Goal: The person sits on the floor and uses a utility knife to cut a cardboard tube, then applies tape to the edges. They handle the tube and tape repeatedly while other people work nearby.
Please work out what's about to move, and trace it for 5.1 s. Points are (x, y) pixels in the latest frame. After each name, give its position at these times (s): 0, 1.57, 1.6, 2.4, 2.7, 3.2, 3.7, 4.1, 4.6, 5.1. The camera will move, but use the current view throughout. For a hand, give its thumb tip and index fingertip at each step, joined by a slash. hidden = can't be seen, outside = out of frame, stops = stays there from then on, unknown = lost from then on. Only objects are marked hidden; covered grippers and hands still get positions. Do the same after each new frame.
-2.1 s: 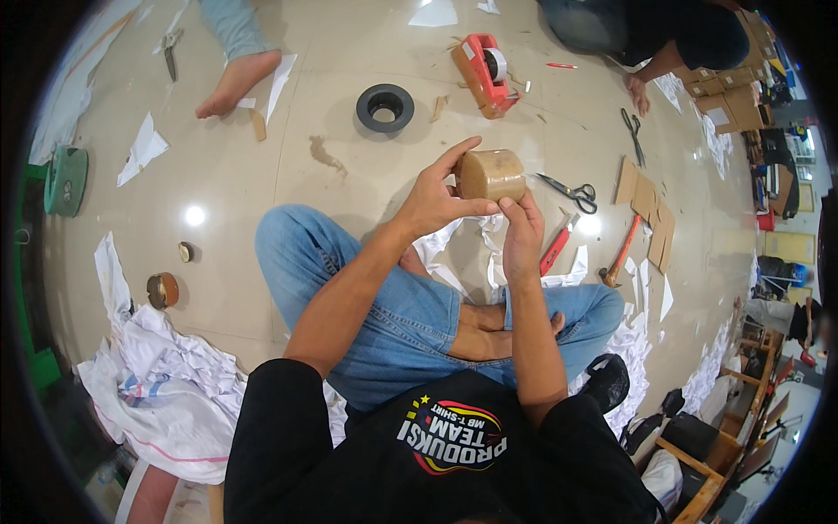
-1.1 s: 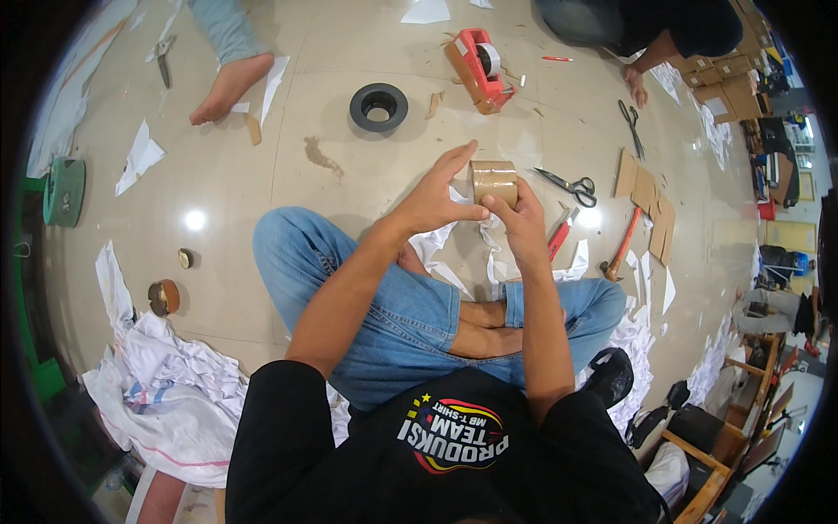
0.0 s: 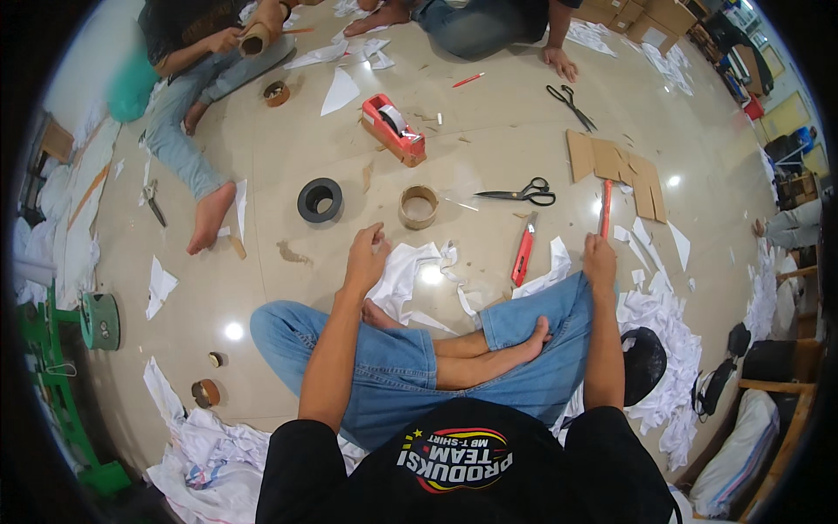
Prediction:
red utility knife: (524, 253) (536, 252) (537, 253) (567, 213) (556, 229) (558, 239) (559, 241) (559, 243) (564, 248) (565, 248)
thin brown sliver: hidden hidden hidden (504, 212) (500, 210) (503, 214) (503, 221) (506, 226) (514, 232) (514, 233)
left hand: (389, 242)/(379, 228) (450, 315)/(436, 314) (456, 307)/(444, 305) (504, 216)/(499, 212) (498, 214)/(496, 212) (492, 224)/(494, 225) (489, 226)/(496, 228) (491, 229)/(498, 230) (501, 234)/(507, 237) (503, 238)/(508, 239)
right hand: (586, 238)/(588, 245) (520, 243)/(523, 235) (523, 241)/(526, 233) (544, 214)/(538, 215) (528, 230)/(526, 220) (523, 246)/(526, 232) (523, 248)/(528, 234) (521, 250)/(530, 238) (522, 250)/(539, 243) (523, 250)/(540, 244)

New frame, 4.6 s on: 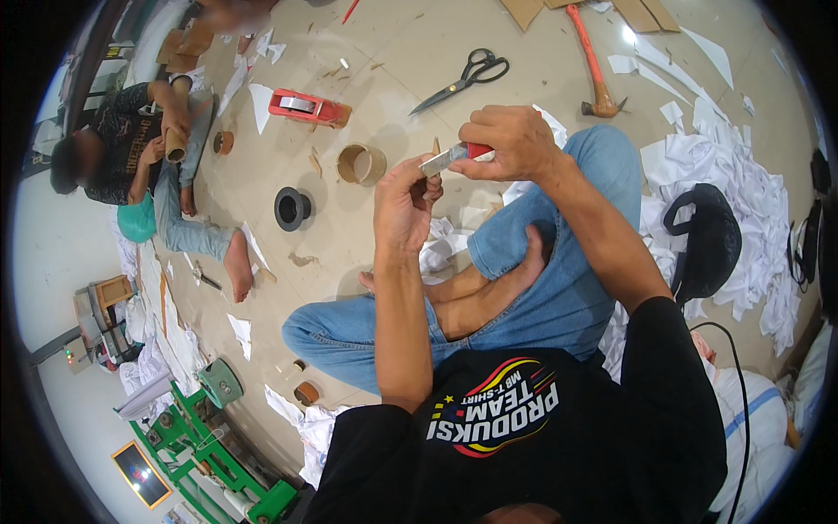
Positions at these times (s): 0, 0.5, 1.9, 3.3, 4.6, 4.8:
red utility knife: (475, 151) (477, 149) (475, 157) (495, 143) (477, 162) (484, 149)
thin brown sliver: (436, 148) (436, 150) (435, 157) (441, 173) (448, 165) (446, 164)
left hand: (419, 162)/(433, 158) (422, 165)/(434, 159) (421, 168)/(433, 164) (429, 179)/(438, 189) (434, 173)/(443, 178) (433, 173)/(435, 181)
right hand: (454, 165)/(475, 143) (455, 164)/(478, 143) (455, 172)/(476, 153) (472, 161)/(493, 144) (460, 182)/(484, 160) (464, 170)/(489, 151)

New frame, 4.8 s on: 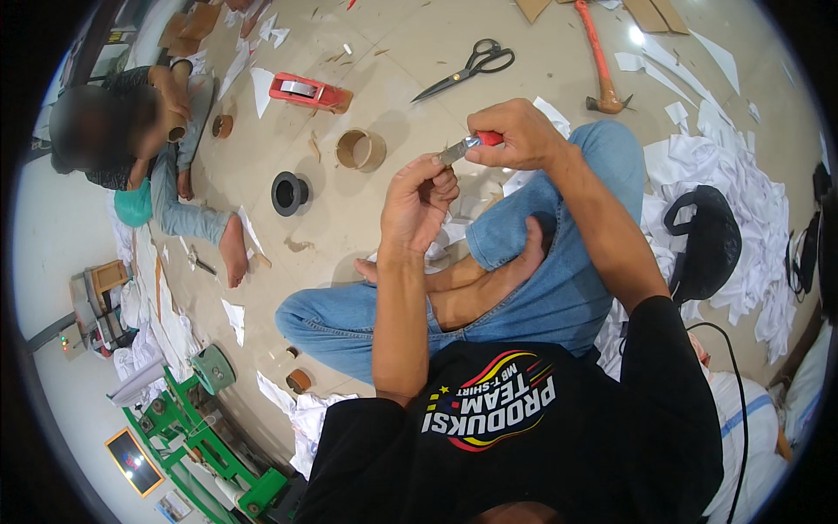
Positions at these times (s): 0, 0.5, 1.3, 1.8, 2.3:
red utility knife: (487, 138) (498, 102) (501, 107) (518, 101) (501, 91)
left hand: (434, 159)/(436, 167) (430, 163)/(429, 179) (398, 203)/(384, 185) (395, 210)/(390, 196) (376, 209)/(381, 220)
right hand: (466, 158)/(492, 140) (473, 113)/(502, 111) (490, 117)/(507, 113) (521, 118)/(511, 87) (508, 117)/(498, 84)

